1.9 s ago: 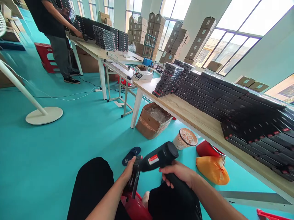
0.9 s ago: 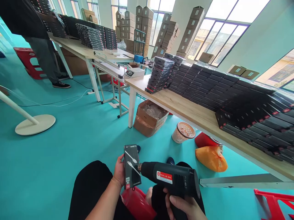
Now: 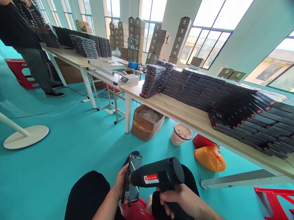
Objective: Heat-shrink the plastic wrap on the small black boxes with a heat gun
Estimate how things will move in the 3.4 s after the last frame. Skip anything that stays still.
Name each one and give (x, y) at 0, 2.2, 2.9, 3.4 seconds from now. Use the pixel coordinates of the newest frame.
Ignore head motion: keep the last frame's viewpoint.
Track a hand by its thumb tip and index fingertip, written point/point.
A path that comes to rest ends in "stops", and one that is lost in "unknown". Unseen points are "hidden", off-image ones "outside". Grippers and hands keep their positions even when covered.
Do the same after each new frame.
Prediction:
black heat gun: (161, 177) (150, 175) (163, 174) (160, 190)
right hand: (160, 189)/(156, 187) (159, 191)/(158, 190) (168, 198)/(166, 197) (167, 209)/(167, 212)

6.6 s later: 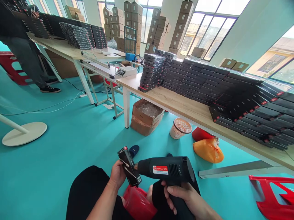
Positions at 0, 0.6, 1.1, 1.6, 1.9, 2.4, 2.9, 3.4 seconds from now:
black heat gun: (169, 171) (166, 147) (162, 185) (180, 170) (179, 168) (153, 181) (153, 166) (159, 161)
small black cable box: (130, 166) (133, 173) (126, 172) (128, 175) (129, 178) (130, 172) (129, 176) (129, 170)
left hand: (125, 162)/(127, 161) (130, 165)/(131, 162) (121, 155)/(128, 157) (127, 158)/(137, 157) (130, 159)/(138, 164) (129, 160)/(133, 160) (128, 159)/(132, 158) (127, 158)/(133, 159)
right hand: (168, 187)/(164, 189) (162, 159)/(160, 158) (171, 210)/(168, 207) (178, 175)/(171, 177) (177, 172)/(171, 174) (160, 198)/(158, 195) (156, 197)/(156, 198) (159, 179)/(158, 176)

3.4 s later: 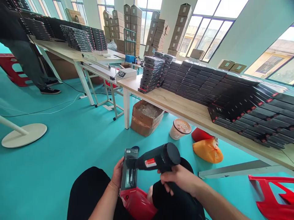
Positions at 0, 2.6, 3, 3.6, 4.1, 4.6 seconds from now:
black heat gun: (158, 160) (158, 163) (170, 165) (175, 170) (170, 177) (167, 150)
small black cable box: (130, 170) hidden (118, 164) (123, 164) (125, 165) (132, 176)
right hand: (159, 177)/(158, 174) (154, 182)/(152, 182) (166, 175)/(161, 175) (175, 183)/(168, 183) (169, 193)/(166, 195) (165, 161)/(162, 162)

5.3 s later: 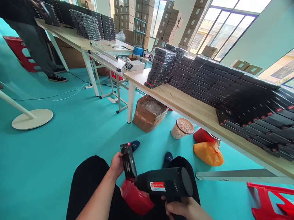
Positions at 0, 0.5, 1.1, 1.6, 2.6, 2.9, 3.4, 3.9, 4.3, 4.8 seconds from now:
black heat gun: (165, 183) (182, 165) (178, 159) (163, 156) (181, 156) (162, 156) (165, 157) (170, 152) (159, 184) (159, 148)
small black cable box: (129, 161) (135, 156) (137, 156) (131, 156) (135, 153) (130, 154) (130, 153) (129, 163) (123, 166) (129, 167)
left hand: (125, 154)/(127, 153) (132, 158)/(133, 152) (132, 161)/(137, 154) (131, 161)/(136, 154) (129, 156)/(131, 150) (129, 157)/(132, 151) (129, 155)/(130, 150) (126, 154)/(129, 153) (121, 147)/(131, 149) (127, 152)/(132, 153)
right hand: (166, 203)/(165, 205) (178, 174)/(173, 174) (176, 169)/(172, 170) (163, 173)/(161, 171) (178, 165)/(173, 166) (159, 172)/(156, 169) (163, 167)/(160, 167) (163, 163)/(161, 162) (167, 207)/(165, 204) (155, 161)/(153, 161)

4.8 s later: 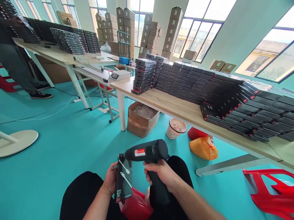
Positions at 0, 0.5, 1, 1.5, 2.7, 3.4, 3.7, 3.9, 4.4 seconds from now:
black heat gun: (148, 153) (147, 153) (144, 151) (140, 180) (154, 167) (157, 151) (152, 172) (156, 181) (158, 185)
small black cable box: (124, 178) (124, 178) (125, 180) (126, 174) (119, 169) (128, 179) (125, 176) (123, 175) hidden
left hand: (121, 163)/(126, 163) (122, 163)/(125, 165) (124, 162)/(128, 162) (124, 164)/(125, 158) (111, 166)/(112, 166) (125, 169)/(125, 166) unknown
right hand: (145, 167)/(144, 166) (147, 165)/(146, 165) (146, 168)/(145, 165) (148, 200)/(148, 195) (149, 184)/(150, 185) (154, 162)/(153, 163) (158, 192)/(155, 188) (163, 205)/(160, 201) (158, 209)/(158, 214)

